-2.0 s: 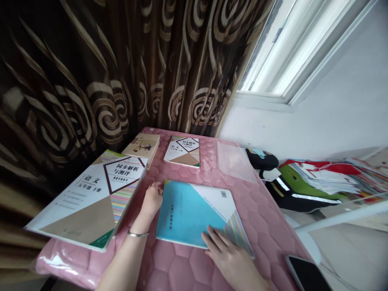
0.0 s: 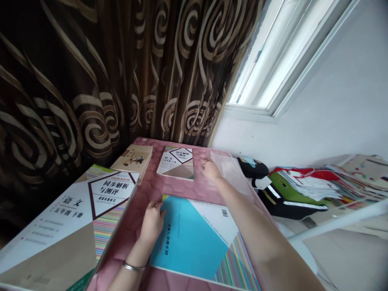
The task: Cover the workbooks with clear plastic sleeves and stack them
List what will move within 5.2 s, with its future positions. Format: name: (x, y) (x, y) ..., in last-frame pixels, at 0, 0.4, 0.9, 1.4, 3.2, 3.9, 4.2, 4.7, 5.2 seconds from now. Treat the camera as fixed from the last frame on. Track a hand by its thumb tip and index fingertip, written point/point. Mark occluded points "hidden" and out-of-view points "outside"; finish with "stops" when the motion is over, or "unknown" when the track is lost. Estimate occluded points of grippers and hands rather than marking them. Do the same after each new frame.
teal and white workbook: (200, 238) (195, 236) (198, 235) (198, 239) (204, 251) (208, 253) (205, 256) stops
clear plastic book sleeve: (194, 184) (196, 188) (196, 188) (196, 188) (196, 188) (201, 191) (203, 192) (197, 195) (196, 195)
right hand: (202, 165)/(200, 161) (195, 236)/(190, 216) (197, 282)/(186, 247) (201, 245)/(200, 257) (177, 221)/(178, 203) (180, 225)/(182, 204) (177, 229)/(178, 209) (173, 234)/(174, 215) (174, 233)/(175, 213)

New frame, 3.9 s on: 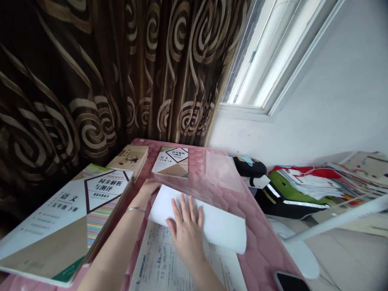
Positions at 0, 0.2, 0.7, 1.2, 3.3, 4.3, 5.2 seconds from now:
clear plastic book sleeve: (190, 187) (192, 188) (186, 191) (186, 191) (187, 191) (188, 194) (189, 196)
right hand: (169, 219)/(171, 200) (166, 223)/(168, 204) (161, 227)/(164, 210) (163, 227)/(164, 208) (220, 202)/(222, 193) (218, 204)/(219, 196) (224, 207)/(225, 208)

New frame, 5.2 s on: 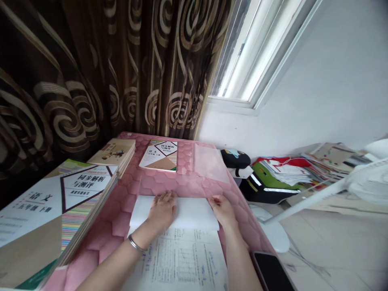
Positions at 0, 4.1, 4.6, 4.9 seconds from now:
left hand: (174, 206)/(176, 198) (184, 193)/(187, 194) (171, 193)/(172, 192) (139, 193)/(137, 187)
right hand: (210, 198)/(210, 198) (207, 202)/(206, 203) stops

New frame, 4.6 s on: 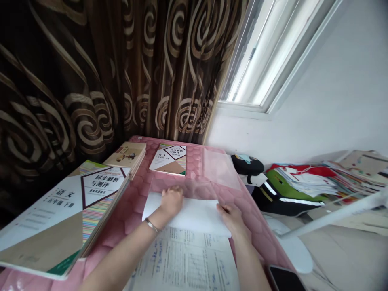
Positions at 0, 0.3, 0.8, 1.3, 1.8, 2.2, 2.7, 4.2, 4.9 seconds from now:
teal and white workbook: (187, 239) (186, 239) (184, 234) stops
left hand: (181, 196)/(181, 195) (150, 194)/(148, 188) (149, 193)/(145, 191) (149, 193)/(147, 190) (149, 196)/(149, 198) (149, 195)/(150, 200) stops
right hand: (217, 205)/(218, 211) (218, 203)/(218, 209) (219, 199)/(219, 206) (220, 197)/(218, 203) (220, 198)/(220, 206) (218, 200)/(219, 209) (217, 202)/(221, 215) (218, 203)/(221, 215) (219, 203)/(220, 211)

